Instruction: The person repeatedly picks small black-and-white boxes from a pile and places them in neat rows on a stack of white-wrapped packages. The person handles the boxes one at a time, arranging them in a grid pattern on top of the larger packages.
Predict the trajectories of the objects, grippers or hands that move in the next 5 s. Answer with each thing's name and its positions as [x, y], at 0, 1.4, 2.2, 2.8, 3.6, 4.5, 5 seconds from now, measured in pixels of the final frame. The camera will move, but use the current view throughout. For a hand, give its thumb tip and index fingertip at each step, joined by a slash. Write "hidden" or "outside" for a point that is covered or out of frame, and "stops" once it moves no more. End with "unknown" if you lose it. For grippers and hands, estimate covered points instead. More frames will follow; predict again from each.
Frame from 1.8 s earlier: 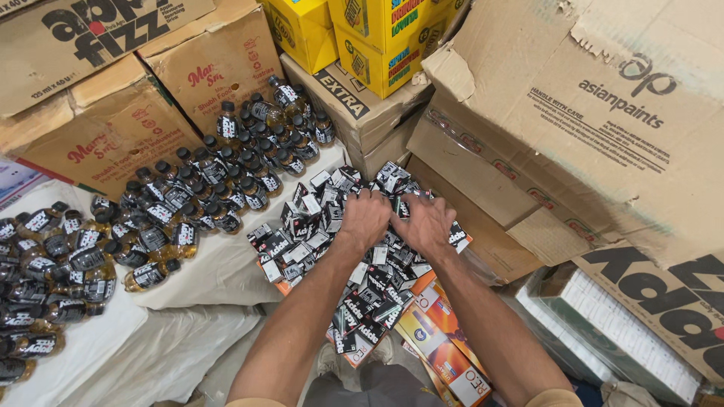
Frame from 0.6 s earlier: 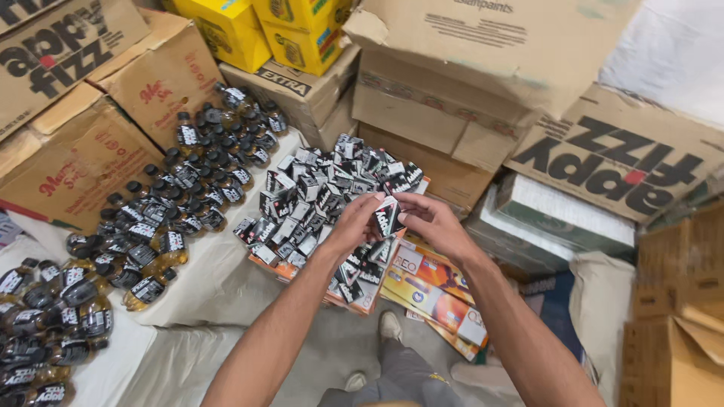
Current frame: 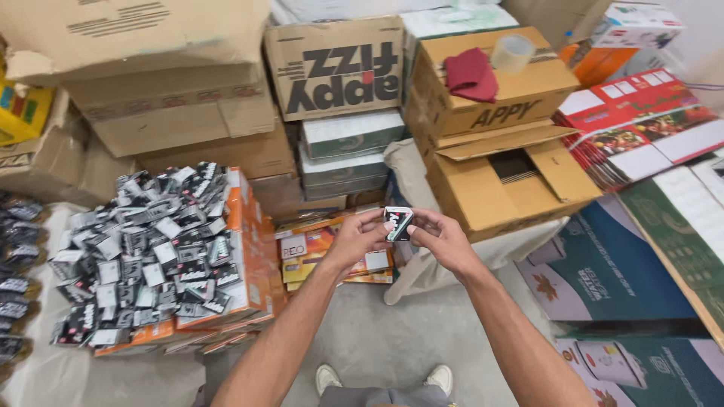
small black-and-white Appy carton: [397, 223] outside [719, 175] [711, 169] [711, 169] hidden hidden
left hand: [392, 224]/[389, 208] outside outside outside [706, 143]/[684, 133] [460, 377]/[431, 360] [285, 378]/[259, 366]
right hand: [406, 231]/[404, 212] outside outside outside [718, 129]/[705, 126] [487, 324]/[466, 313] [289, 344]/[270, 336]

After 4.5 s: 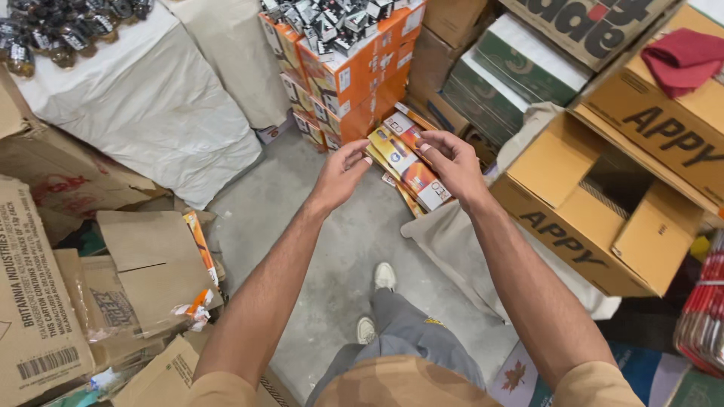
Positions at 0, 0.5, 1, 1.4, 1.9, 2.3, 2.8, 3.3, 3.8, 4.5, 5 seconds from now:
small black-and-white Appy carton: hidden hidden hidden hidden outside outside outside outside [419, 26] [598, 380] outside
left hand: [369, 160]/[369, 139] [303, 61]/[302, 48] outside outside outside outside outside outside outside/[421, 17] [633, 367]/[599, 376] outside
right hand: [421, 149]/[420, 135] [324, 42]/[322, 31] outside outside outside outside outside outside [413, 21]/[437, 7] [591, 381]/[635, 406] outside

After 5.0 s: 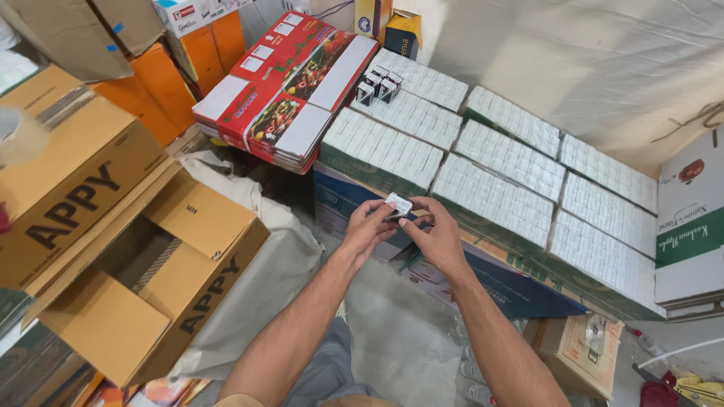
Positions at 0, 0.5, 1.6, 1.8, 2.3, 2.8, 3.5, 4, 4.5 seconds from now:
small black-and-white Appy carton: [397, 207] [392, 153] [374, 101] stops
left hand: [396, 205]/[389, 205] [382, 132]/[379, 147] [361, 64]/[364, 80] [359, 69]/[361, 85] [351, 97]/[337, 88] [259, 207]/[240, 192] outside outside outside
right hand: [402, 223]/[411, 202] [395, 147]/[403, 138] [390, 82]/[390, 85] [392, 83]/[390, 88] [364, 78]/[357, 74] [280, 164]/[269, 161] outside outside outside

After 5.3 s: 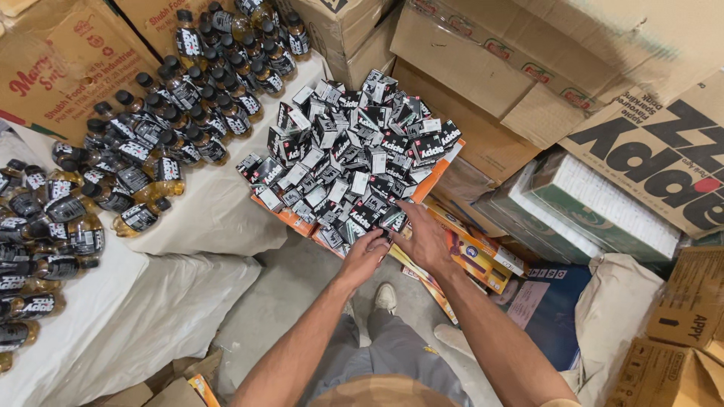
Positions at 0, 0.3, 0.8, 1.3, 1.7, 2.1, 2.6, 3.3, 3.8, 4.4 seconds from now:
small black-and-white Appy carton: [391, 219] [399, 219] [424, 221] [473, 308] outside outside outside outside outside outside
left hand: [390, 246]/[383, 230] [394, 244]/[391, 231] [434, 231]/[420, 206] [490, 329]/[482, 291] outside outside outside outside outside outside
right hand: [393, 235]/[398, 202] [399, 236]/[402, 205] [424, 245]/[440, 204] [469, 345]/[489, 315] outside outside outside outside outside outside

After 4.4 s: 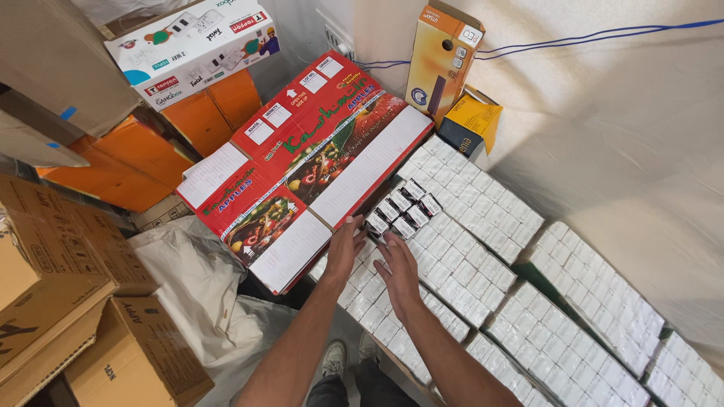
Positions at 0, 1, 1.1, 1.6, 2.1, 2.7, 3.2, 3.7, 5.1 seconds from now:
left hand: [348, 216]/[361, 217] outside/[194, 382] outside outside outside outside outside outside outside
right hand: [392, 242]/[388, 232] [244, 369]/[233, 342] outside/[183, 399] outside outside outside outside outside outside

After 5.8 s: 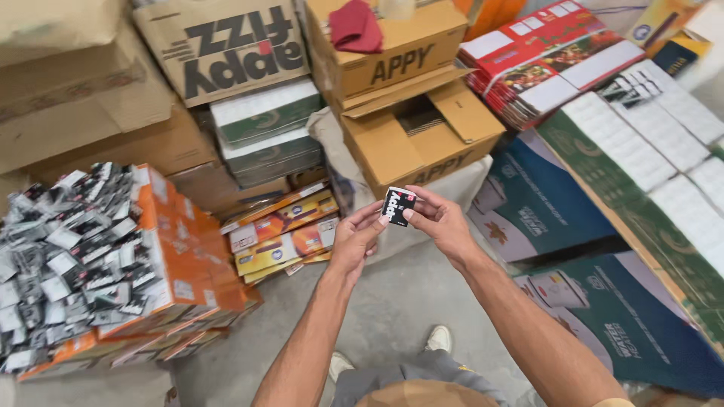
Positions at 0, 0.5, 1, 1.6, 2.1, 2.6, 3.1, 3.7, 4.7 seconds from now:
small black-and-white Appy carton: [397, 206] [627, 189] [654, 161] [637, 120] [633, 100] [625, 98] [625, 98] [625, 98] hidden
left hand: [391, 217]/[383, 201] [633, 194]/[621, 180] [658, 156]/[647, 149] [643, 103]/[626, 113] [654, 77]/[641, 91] [653, 75]/[643, 81] [660, 49]/[656, 51] [523, 103]/[519, 100] [184, 335]/[191, 318]
right hand: [400, 214]/[404, 184] [649, 195]/[654, 172] [680, 156]/[684, 149] [651, 114]/[660, 109] [652, 95]/[654, 95] [675, 84]/[671, 84] [696, 63]/[688, 62] [561, 113]/[550, 109] [256, 250]/[245, 245]

